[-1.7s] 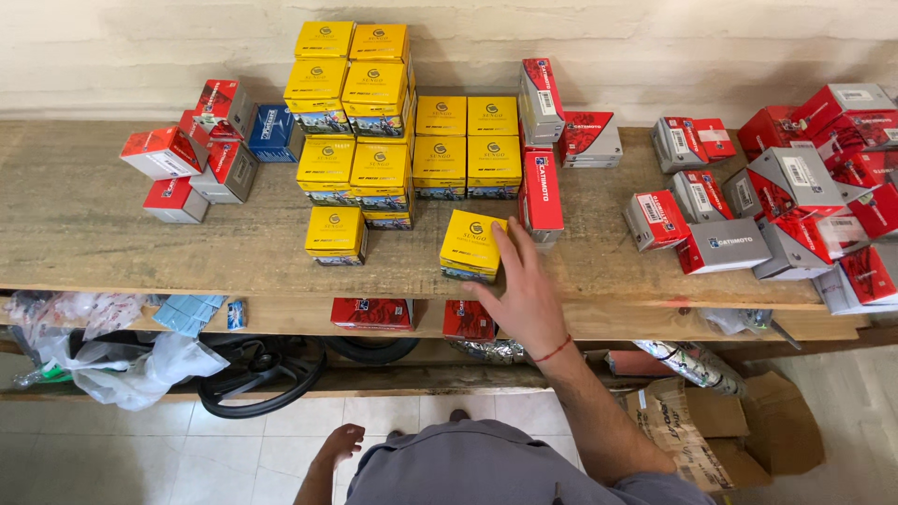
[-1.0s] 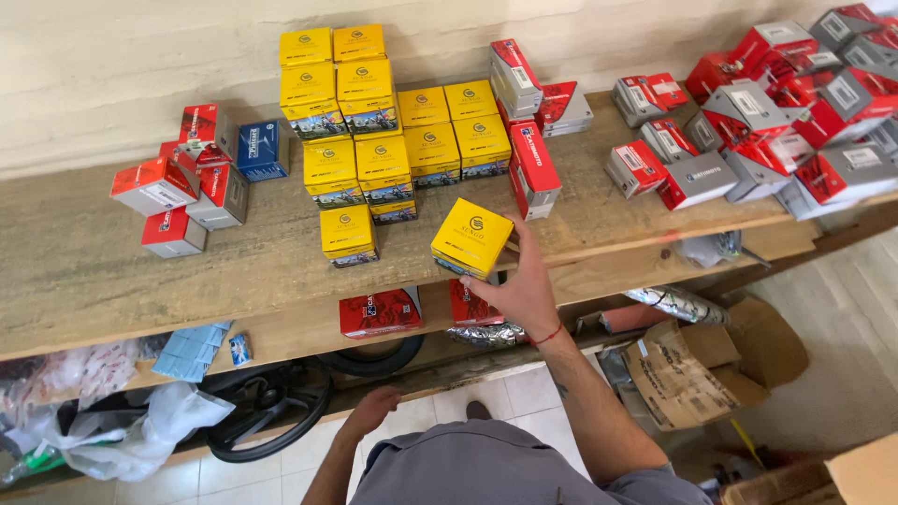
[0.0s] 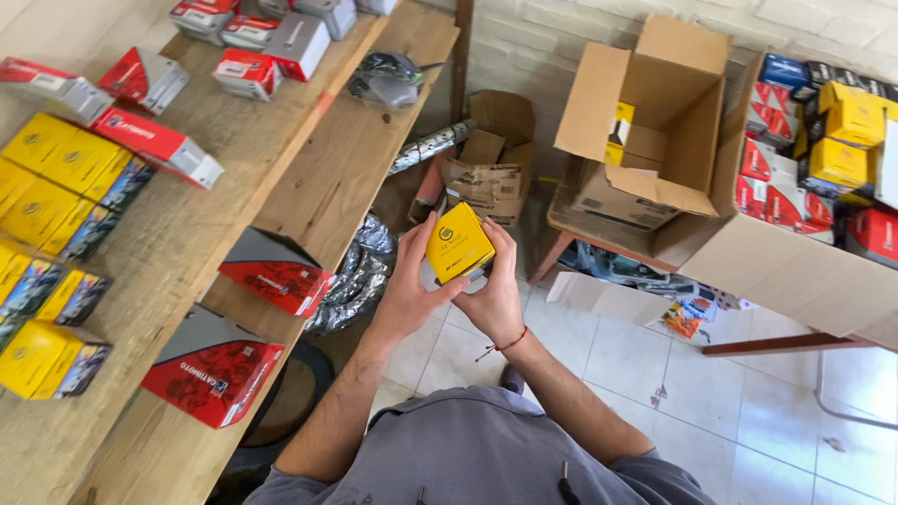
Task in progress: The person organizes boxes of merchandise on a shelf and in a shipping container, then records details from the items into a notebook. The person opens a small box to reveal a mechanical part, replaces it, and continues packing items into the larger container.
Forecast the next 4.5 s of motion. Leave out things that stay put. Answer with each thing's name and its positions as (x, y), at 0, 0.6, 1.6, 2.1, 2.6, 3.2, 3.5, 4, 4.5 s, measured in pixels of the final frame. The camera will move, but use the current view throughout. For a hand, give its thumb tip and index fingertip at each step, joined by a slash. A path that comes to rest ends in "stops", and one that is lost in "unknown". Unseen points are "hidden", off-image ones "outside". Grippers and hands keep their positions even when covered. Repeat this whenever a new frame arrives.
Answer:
small yellow product box: (459, 245) (626, 228) (709, 184) (688, 154) (687, 146) (705, 143) (699, 148) (702, 146) (727, 128)
left hand: (464, 280)/(435, 219) (613, 260)/(604, 202) (682, 209)/(716, 165) (667, 172)/(695, 143) (667, 168)/(684, 144) (689, 157)/(699, 134) (688, 164)/(690, 140) (668, 145)/(679, 127) (686, 119)/(697, 112)
right hand: (435, 285)/(480, 225) (599, 260)/(647, 210) (671, 208)/(726, 167) (657, 180)/(706, 141) (656, 175)/(702, 132) (684, 179)/(715, 128) (676, 179)/(711, 128) (688, 176)/(722, 123) (687, 159)/(750, 129)

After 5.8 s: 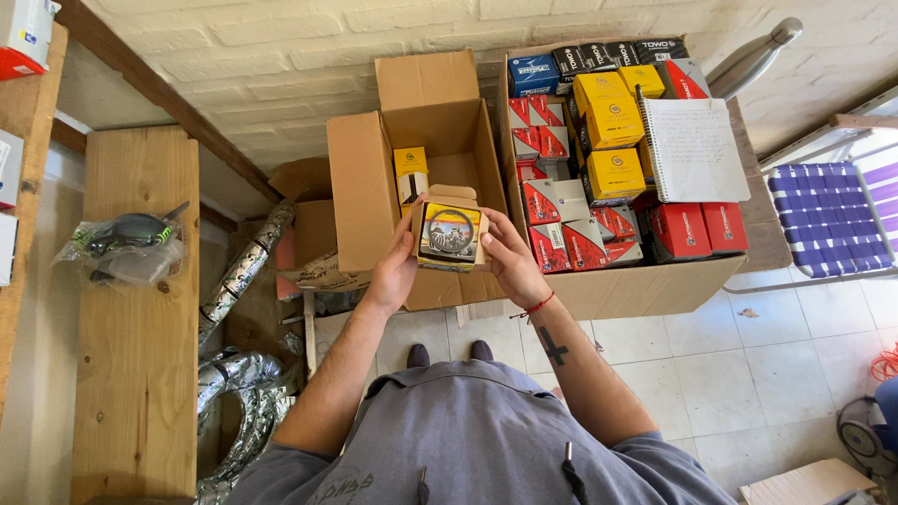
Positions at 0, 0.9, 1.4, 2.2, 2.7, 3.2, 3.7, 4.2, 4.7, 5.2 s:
small yellow product box: (449, 236) (446, 238) (454, 241) (447, 240) (447, 237) (427, 236) (431, 241) (452, 248) (436, 236) (466, 239)
flat piston ring packet: (449, 231) (446, 236) (456, 241) (450, 240) (453, 235) (483, 227) (502, 225) (455, 248) (434, 232) (463, 241)
left hand: (409, 235)/(418, 201) (415, 234)/(444, 239) (425, 240)/(441, 234) (425, 240)/(424, 229) (421, 238)/(421, 228) (400, 237)/(419, 238) (401, 241)/(424, 240) (426, 246)/(436, 234) (405, 245)/(430, 233) (403, 242)/(421, 230)
right hand: (486, 235)/(479, 211) (479, 236)/(489, 208) (474, 242)/(474, 203) (462, 261)/(447, 228) (468, 265)/(455, 215) (492, 233)/(480, 232) (505, 234)/(504, 228) (452, 242)/(445, 226) (502, 213)/(494, 196) (485, 245)/(487, 211)

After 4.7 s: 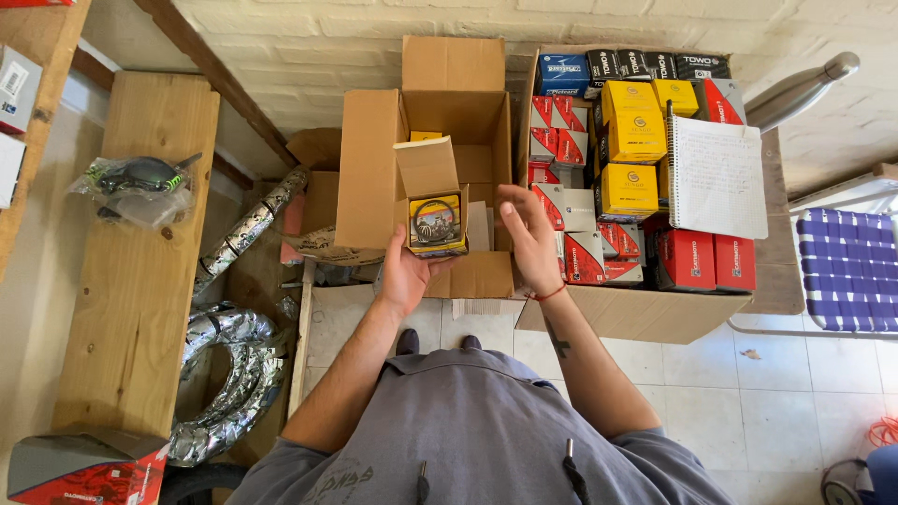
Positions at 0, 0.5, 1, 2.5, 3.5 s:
small yellow product box: (436, 224) (466, 232) (467, 234) (448, 189) (435, 150)
flat piston ring packet: (435, 220) (462, 233) (465, 240) hidden hidden
left hand: (403, 228)/(431, 220) (400, 225)/(423, 216) (456, 226)/(433, 202) (409, 211)/(412, 185) (404, 225)/(398, 201)
right hand: (503, 211)/(498, 192) (483, 241)/(492, 208) (460, 273)/(482, 201) (457, 197)/(477, 180) (440, 154)/(450, 163)

